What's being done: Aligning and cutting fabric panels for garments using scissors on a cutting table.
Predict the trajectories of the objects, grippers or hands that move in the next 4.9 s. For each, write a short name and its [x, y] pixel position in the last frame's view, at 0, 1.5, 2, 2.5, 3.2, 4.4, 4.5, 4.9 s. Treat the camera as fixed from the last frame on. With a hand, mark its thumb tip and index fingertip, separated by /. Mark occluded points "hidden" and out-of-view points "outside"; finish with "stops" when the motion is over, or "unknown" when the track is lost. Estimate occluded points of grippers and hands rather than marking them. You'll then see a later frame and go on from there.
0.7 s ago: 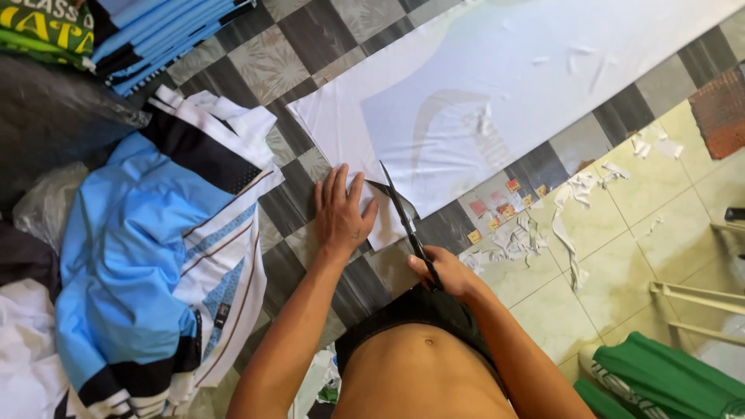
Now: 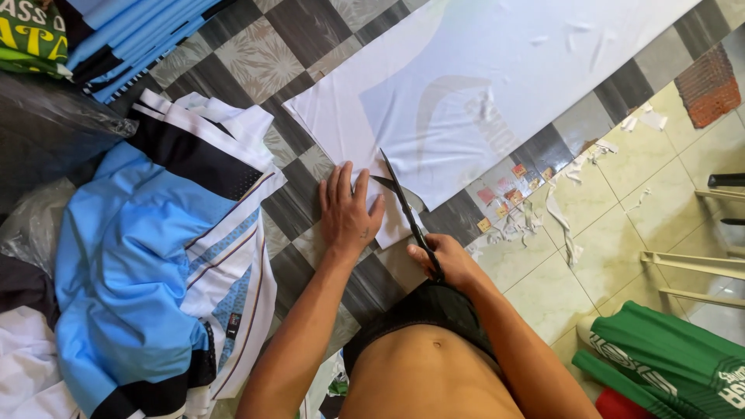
black tailoring scissors: [409, 214] [389, 174] [381, 157] [374, 131] [366, 110] [739, 79] [741, 72] outside
white fabric offcut: [347, 142] [347, 142] [347, 142] [347, 142] [348, 169] [541, 164] stops
left hand: [380, 195]/[365, 170] [380, 196]/[364, 170] [380, 198]/[364, 170] [379, 195]/[363, 171] [378, 213]/[366, 193] [463, 143]/[417, 130] [474, 126]/[422, 121] [531, 98]/[487, 95]
right hand: [405, 248]/[423, 263] [379, 199]/[398, 215] [369, 178]/[390, 197] [362, 151]/[384, 173] [358, 130]/[376, 156] [735, 108]/[737, 118] [744, 103]/outside outside

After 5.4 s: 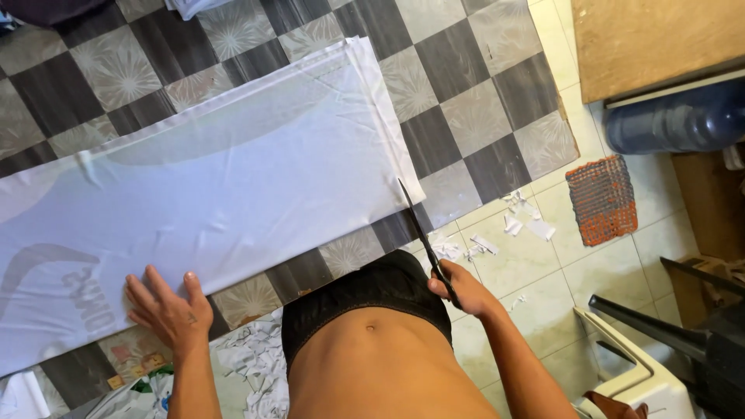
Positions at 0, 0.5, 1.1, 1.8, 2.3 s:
black tailoring scissors: [425, 242] [421, 240] [417, 231] [409, 215] [407, 204]
right hand: [426, 281]/[440, 283] [416, 275]/[437, 281] [412, 265]/[432, 274] [402, 249]/[424, 261] [398, 235]/[418, 248]

